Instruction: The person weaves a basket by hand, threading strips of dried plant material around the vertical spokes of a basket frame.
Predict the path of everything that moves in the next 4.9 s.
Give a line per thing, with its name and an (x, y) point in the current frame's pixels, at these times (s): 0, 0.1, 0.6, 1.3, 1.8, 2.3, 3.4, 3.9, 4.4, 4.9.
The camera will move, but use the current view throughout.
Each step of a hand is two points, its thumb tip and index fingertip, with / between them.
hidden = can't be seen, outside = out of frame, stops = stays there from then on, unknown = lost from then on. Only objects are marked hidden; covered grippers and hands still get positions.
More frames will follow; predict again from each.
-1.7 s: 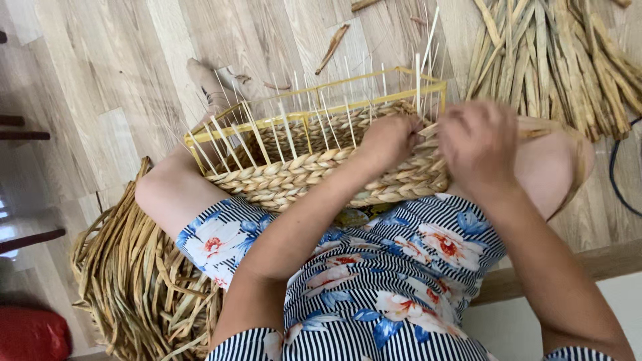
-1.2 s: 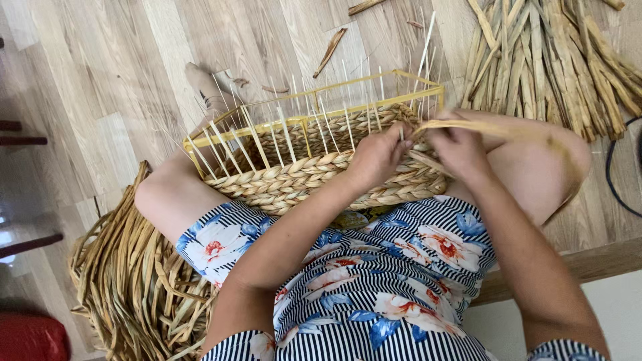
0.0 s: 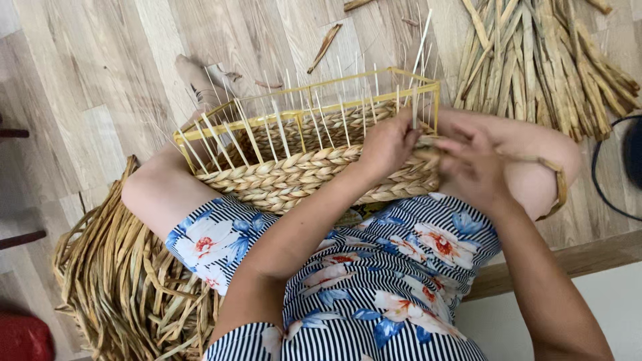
short dried plant strip: (441, 170) (453, 131) (462, 102) (436, 104) (420, 93) (455, 127) (434, 118) (432, 123) (396, 162) (407, 110)
long tan dried plant strip: (532, 158) (531, 154) (532, 154) (531, 156) (531, 162) (522, 189) (512, 21) (443, 76) (323, 155) (301, 122)
left hand: (420, 130)/(417, 122) (420, 137)/(416, 134) (419, 135)/(426, 123) (418, 134)/(420, 120) (419, 133)/(420, 128) (422, 133)/(426, 128) (416, 133)/(414, 129) (417, 139)/(421, 130) (377, 138)/(382, 135) (382, 141)/(378, 132)
right hand: (439, 161)/(437, 142) (451, 128)/(447, 122) (450, 105)/(450, 106) (432, 107)/(435, 99) (448, 114)/(446, 114) (471, 118)/(472, 114) (433, 113)/(433, 111) (447, 98)/(438, 109) (407, 136)/(404, 134) (418, 126)/(425, 123)

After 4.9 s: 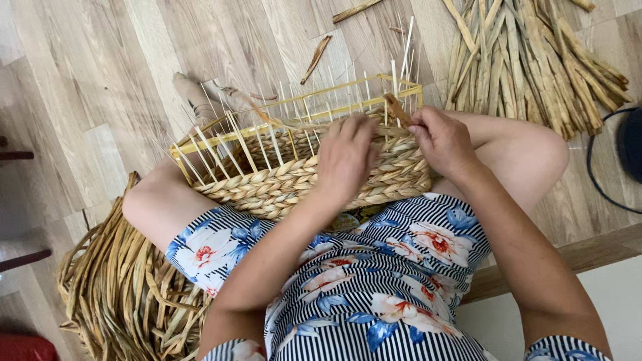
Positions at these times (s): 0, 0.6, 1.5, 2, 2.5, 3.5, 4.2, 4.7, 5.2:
woven basket with yellow frame: (303, 160) (307, 160) (314, 157) (319, 151) (302, 163) (295, 166) stops
short dried plant strip: (400, 112) (412, 113) (379, 141) (388, 138) (359, 148) hidden hidden hidden hidden
long tan dried plant strip: (296, 126) (276, 141) (299, 208) (327, 198) (303, 213) (251, 246) (248, 248) (268, 215) (286, 152)
long pale dried plant strip: hidden hidden hidden (140, 261) (109, 229) (212, 207) (240, 219) (234, 226) (218, 274)
left hand: (376, 142)/(372, 134) (401, 145)/(400, 143) (164, 268)/(175, 269) (152, 267)/(139, 272) (117, 220)/(115, 211) (380, 160)/(379, 152) (384, 173)/(372, 152) (358, 140)/(358, 135) (382, 151)/(372, 154)
right hand: (412, 127)/(418, 124) (416, 133)/(416, 127) (403, 122)/(403, 118) (424, 122)/(427, 120) (370, 144)/(369, 129) (400, 139)/(399, 128) (396, 130)/(398, 126) (380, 145)/(385, 136) (391, 139)/(398, 137)

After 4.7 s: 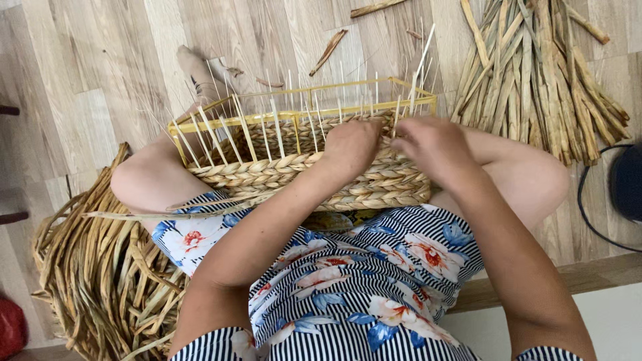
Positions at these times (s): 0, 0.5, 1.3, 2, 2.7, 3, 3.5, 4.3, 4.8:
long tan dried plant strip: (271, 201) (297, 139) (271, 153) (271, 159) (313, 104) (255, 180) (256, 161) (277, 167) (289, 151)
long pale dried plant strip: (236, 208) (213, 256) (327, 215) (237, 186) (323, 203) (357, 196) (357, 198) (216, 180) (214, 180)
left hand: (372, 136)/(372, 132) (394, 150)/(382, 152) (359, 150)/(360, 143) (361, 152)/(364, 140) (364, 166)/(365, 159) (378, 139)/(372, 133) (370, 152)/(365, 146) (335, 147)/(338, 136) (363, 159)/(372, 145)
right hand: (394, 143)/(400, 135) (405, 139)/(411, 138) (399, 132)/(394, 126) (401, 131)/(409, 130) (386, 138)/(389, 134) (392, 146)/(394, 140) (377, 154)/(368, 149) (384, 135)/(387, 137) (373, 139)/(375, 139)

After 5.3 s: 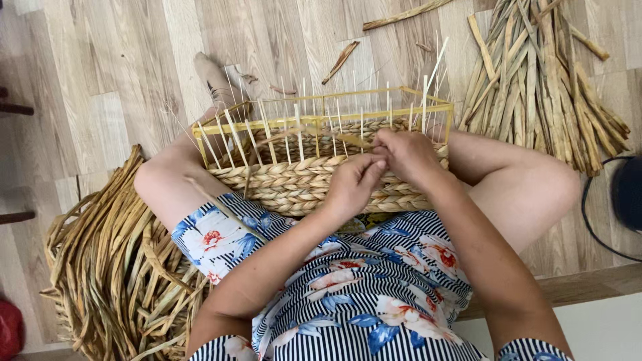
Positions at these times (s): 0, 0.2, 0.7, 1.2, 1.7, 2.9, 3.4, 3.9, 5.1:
long tan dried plant strip: (301, 131) (285, 145) (312, 159) (307, 190) (294, 180) (262, 196) (262, 211) (248, 218) (286, 112)
long pale dried plant strip: (251, 230) (241, 221) (301, 216) (298, 220) (299, 222) (331, 115) (301, 162) (235, 194) (305, 194)
left hand: (381, 166)/(386, 165) (348, 153)/(350, 139) (284, 176)/(285, 172) (267, 218)/(261, 217) (209, 220)/(218, 201) (355, 147)/(362, 132) (364, 175)/(366, 151) (343, 163)/(329, 149) (345, 151)/(353, 156)
right hand: (377, 151)/(382, 149) (376, 153)/(376, 154) (382, 142)/(380, 138) (382, 141)/(382, 137) (383, 141)/(383, 137) (375, 152)/(379, 154) (365, 150)/(365, 149) (366, 147)/(365, 145) (359, 147)/(360, 146)

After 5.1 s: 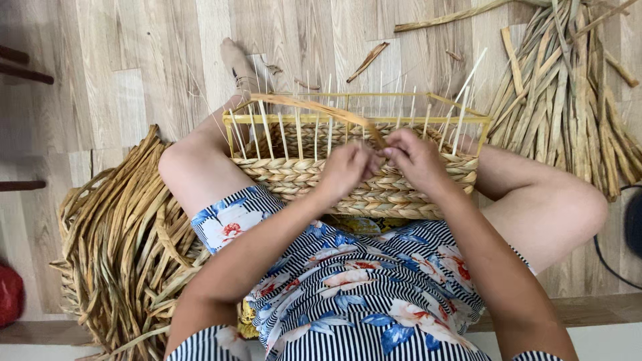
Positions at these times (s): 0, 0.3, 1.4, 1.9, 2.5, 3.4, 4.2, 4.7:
woven basket with yellow frame: (354, 158) (353, 159) (356, 146) (362, 144) (350, 152) (356, 157) stops
long tan dried plant strip: (321, 106) (288, 128) (276, 160) stops
long pale dried plant strip: (326, 191) (321, 214) (296, 224) (305, 219) (295, 225) (354, 184) (318, 222) (313, 237)
wide golden dried plant strip: hidden hidden (136, 203) (149, 188) (98, 154) (262, 190) (255, 187) (259, 191)
left hand: (371, 152)/(378, 157) (342, 160)/(346, 151) (141, 221)/(137, 230) (149, 220)/(134, 211) (95, 185)/(95, 187) (363, 172)/(364, 156) (370, 156)/(367, 150) (364, 164)/(362, 158)
right hand: (384, 149)/(385, 149) (374, 153)/(378, 154) (398, 136)/(398, 130) (403, 142)/(401, 139) (419, 131)/(417, 128) (377, 158)/(376, 153) (378, 164)/(383, 157) (375, 146)/(377, 145)

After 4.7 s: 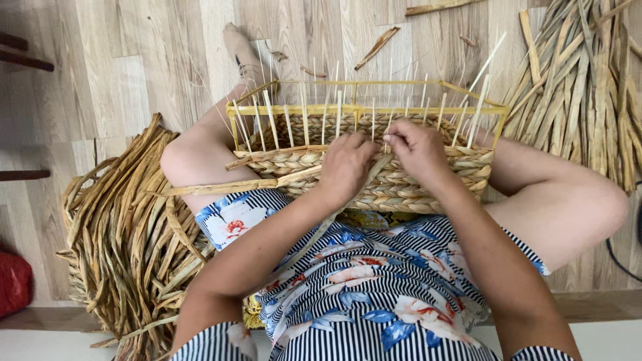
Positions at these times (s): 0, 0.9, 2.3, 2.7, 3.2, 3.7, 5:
long tan dried plant strip: (286, 151) (286, 151) (275, 159) (349, 167) (337, 207) (335, 208) (325, 236)
long pale dried plant strip: (321, 231) (344, 110) (302, 185) (259, 171) (259, 171) (259, 171) (290, 171)
wide golden dried plant strip: (266, 183) (266, 181) (250, 137) (278, 77) (305, 35) (310, 44) (264, 86)
left hand: (375, 156)/(372, 150) (362, 153)/(362, 145) (343, 147)/(331, 138) (335, 187)/(339, 170) (348, 126)/(359, 123) (351, 127)/(357, 123) (300, 145)/(298, 143)
right hand: (386, 137)/(388, 136) (377, 143)/(381, 144) (357, 148)/(363, 147) (364, 139)/(369, 142) (369, 138)/(372, 143) (368, 145)/(373, 118) (316, 178)/(316, 174)

